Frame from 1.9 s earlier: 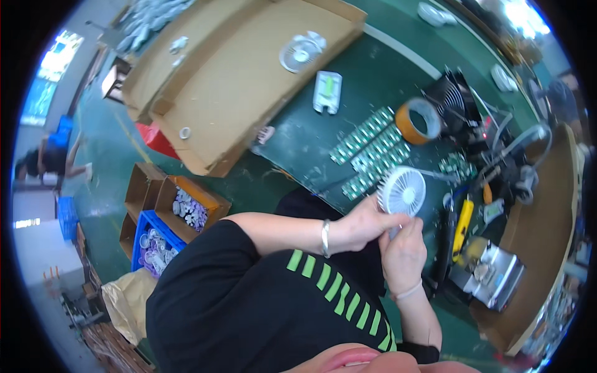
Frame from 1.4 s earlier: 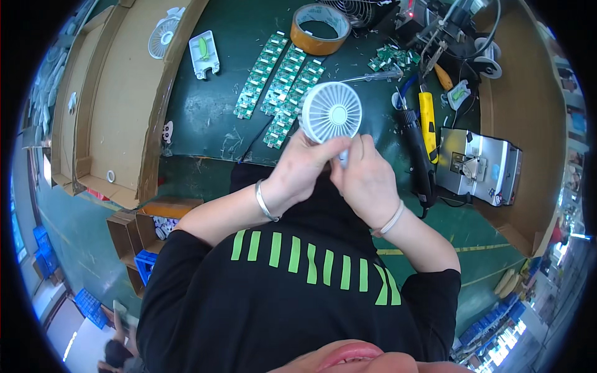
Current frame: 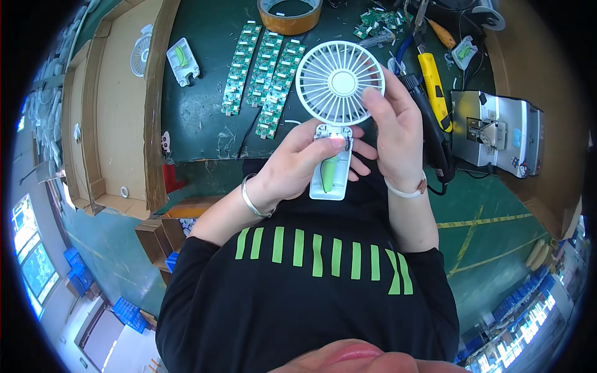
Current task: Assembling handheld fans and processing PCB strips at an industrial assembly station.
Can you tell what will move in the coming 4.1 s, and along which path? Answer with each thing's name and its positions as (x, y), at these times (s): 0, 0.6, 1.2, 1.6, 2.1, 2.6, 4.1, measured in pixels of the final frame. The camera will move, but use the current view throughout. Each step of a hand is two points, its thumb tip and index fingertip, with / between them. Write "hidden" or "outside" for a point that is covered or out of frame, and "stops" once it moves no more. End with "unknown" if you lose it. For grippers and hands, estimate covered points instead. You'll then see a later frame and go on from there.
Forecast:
white handheld fan: (338, 107) (287, 83) (287, 83) (303, 84) (323, 90) (312, 104) (336, 120)
white fan handle cover: hidden (384, 106) (318, 130) (325, 134) (346, 139) (329, 151) (335, 168)
black electric screwdriver: (431, 131) (431, 131) (431, 131) (431, 131) (434, 133) (475, 171) (419, 262)
left hand: (343, 138)/(361, 135) (304, 101)/(323, 81) (316, 106)/(312, 84) (321, 113)/(326, 84) (333, 129)/(343, 91) (331, 147)/(349, 119) (353, 174)/(377, 139)
right hand: (372, 89)/(366, 65) (381, 122)/(397, 98) (320, 148)/(330, 115) (426, 153)/(397, 136) (469, 182)/(446, 155) (540, 221)/(473, 110) (399, 301)/(415, 292)

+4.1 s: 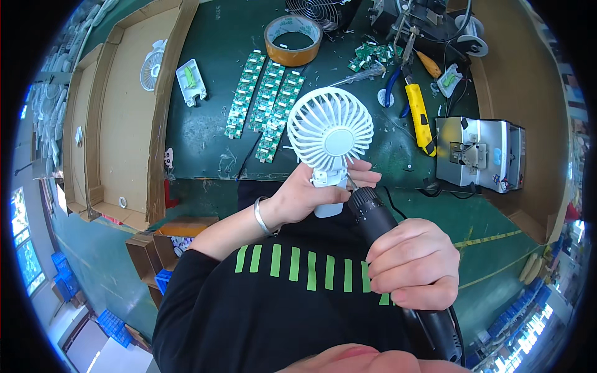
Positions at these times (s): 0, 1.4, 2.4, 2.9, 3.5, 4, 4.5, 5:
white handheld fan: (329, 147) (271, 95) hidden hidden hidden hidden hidden hidden
white fan handle cover: (327, 191) (296, 136) hidden hidden hidden hidden hidden hidden
black electric screwdriver: (403, 266) (449, 226) (433, 211) (438, 213) (436, 212) (426, 221) (435, 185) (429, 155)
left hand: (343, 196)/(366, 164) (313, 156)/(294, 97) outside outside outside (411, 133)/(420, 122) (389, 149)/(403, 142) (235, 142)/(235, 142)
right hand: (387, 305)/(401, 295) (468, 289)/(465, 202) (445, 259)/(435, 183) (458, 249)/(452, 188) (446, 251)/(449, 187) (411, 225)/(426, 206) (410, 186)/(440, 174) (422, 172)/(407, 150)

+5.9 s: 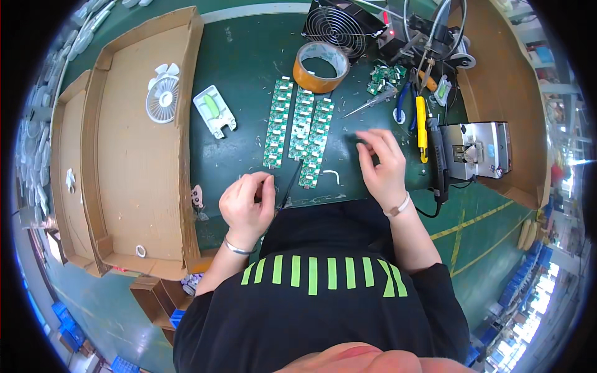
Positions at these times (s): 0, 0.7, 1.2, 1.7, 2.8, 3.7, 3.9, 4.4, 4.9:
green PCB strip: (317, 142) (317, 142) (317, 142) (317, 142) (313, 146) (371, 154) stops
thin solder wire: hidden hidden hidden hidden (438, 177) (437, 167) (438, 165) (439, 163) (431, 165)
left hand: (267, 177)/(265, 180) (257, 176)/(256, 179) (271, 250)/(270, 251) (263, 283)/(261, 275) (298, 188)/(279, 186) (372, 185)/(368, 170) (383, 187)/(379, 181) (366, 151)/(359, 152) (381, 161)/(368, 164)
right hand: (362, 148)/(362, 136) (449, 115)/(453, 109) (483, 109)/(474, 106) (525, 107)/(524, 107) (409, 200)/(410, 195) (399, 177)/(404, 172) (389, 182)/(394, 176) (394, 166)/(399, 166) (390, 166)/(396, 164)

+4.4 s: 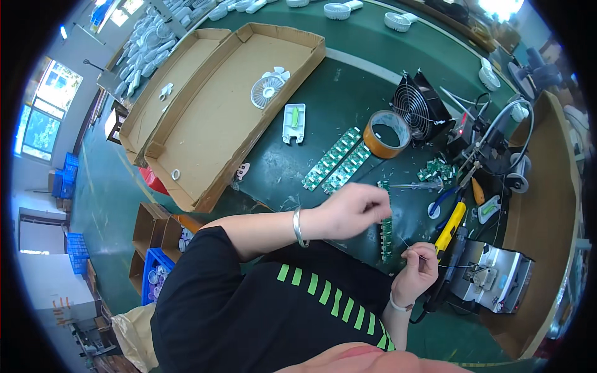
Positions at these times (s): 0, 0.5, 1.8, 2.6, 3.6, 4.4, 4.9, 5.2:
green PCB strip: (385, 226) (385, 226) (391, 236) (468, 223) (446, 209) (444, 203) (438, 208) (438, 209)
thin solder wire: (446, 266) (438, 265) (455, 267) (488, 264) (478, 249) (475, 255) (472, 263) (459, 267)
left hand: (387, 218)/(381, 216) (394, 234)/(384, 231) (385, 218)/(383, 199) (438, 206)/(440, 209) (416, 185)/(418, 193) (435, 206)/(433, 198) (433, 213)/(431, 209) (428, 207)/(429, 210)
right hand: (406, 250)/(410, 252) (403, 248)/(409, 249) (425, 247)/(427, 243) (479, 245)/(483, 242) (479, 251)/(480, 251) (471, 235)/(473, 233) (462, 233)/(461, 234) (444, 239)/(444, 240)

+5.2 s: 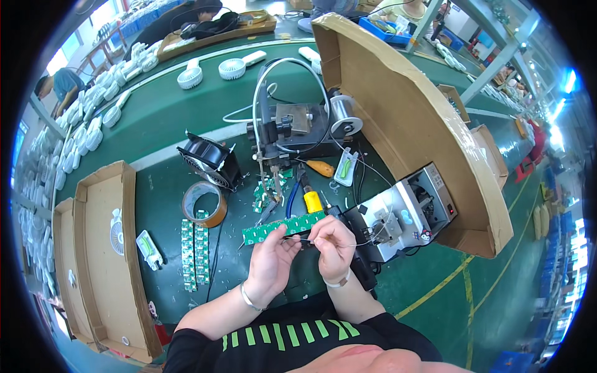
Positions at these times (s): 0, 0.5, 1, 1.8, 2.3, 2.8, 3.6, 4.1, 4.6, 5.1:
green PCB strip: (285, 228) (270, 221) (273, 220) (279, 219) (286, 218) (285, 216) stops
thin solder wire: (354, 245) (355, 244) (368, 233) (345, 234) stops
left hand: (283, 227)/(288, 227) (277, 222)/(276, 219) (276, 220)/(280, 222) (282, 219)/(285, 210) (291, 221)/(298, 217) (292, 220)/(299, 216) (292, 218)/(301, 210) (292, 216)/(300, 208) stops
right hand: (319, 239)/(319, 240) (296, 230)/(304, 224) (318, 217)/(323, 214) (306, 214)/(308, 211) stops

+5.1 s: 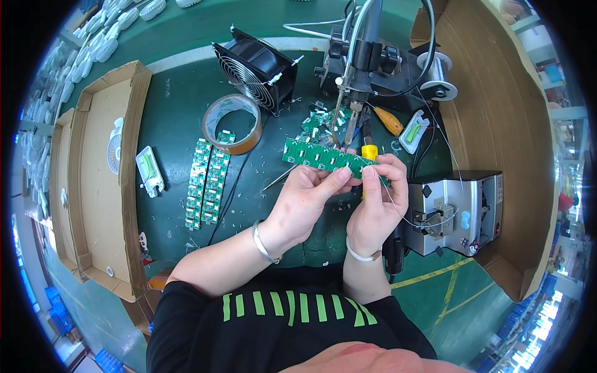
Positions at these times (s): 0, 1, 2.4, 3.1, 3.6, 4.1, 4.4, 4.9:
green PCB strip: (337, 161) (330, 160) (326, 161) (329, 161) (326, 159) (326, 160) (326, 160) (325, 165)
left hand: (346, 171)/(354, 158) (337, 164)/(348, 166) (332, 165)/(342, 162) (332, 165)/(343, 163) (332, 164)/(337, 166) (333, 164)/(341, 165) (333, 164)/(342, 166) (337, 173)/(344, 166)

